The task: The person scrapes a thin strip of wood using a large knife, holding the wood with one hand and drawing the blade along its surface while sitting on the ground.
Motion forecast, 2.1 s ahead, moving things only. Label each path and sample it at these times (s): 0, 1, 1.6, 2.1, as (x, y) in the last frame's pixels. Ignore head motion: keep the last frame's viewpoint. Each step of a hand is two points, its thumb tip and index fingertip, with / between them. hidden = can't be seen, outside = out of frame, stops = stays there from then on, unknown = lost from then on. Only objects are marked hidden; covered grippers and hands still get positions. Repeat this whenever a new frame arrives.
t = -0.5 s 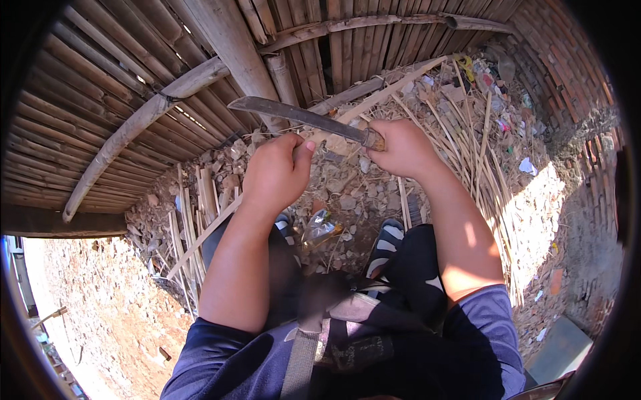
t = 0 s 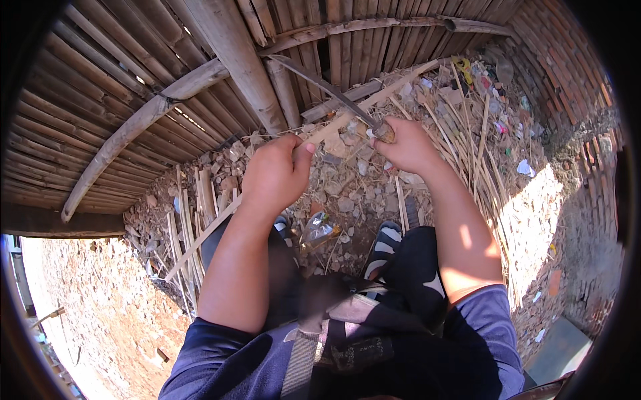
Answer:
large knife with wooden handle: (334, 93) (321, 117) (323, 122) (323, 127)
long thin wood strip: (319, 137) (312, 153) (312, 160) (312, 161)
left hand: (310, 147)/(299, 147) (322, 159)/(304, 157) (325, 166)/(305, 160) (326, 169)/(305, 162)
right hand: (373, 142)/(380, 131) (368, 155)/(371, 138) (367, 158)/(370, 141) (367, 161)/(371, 143)

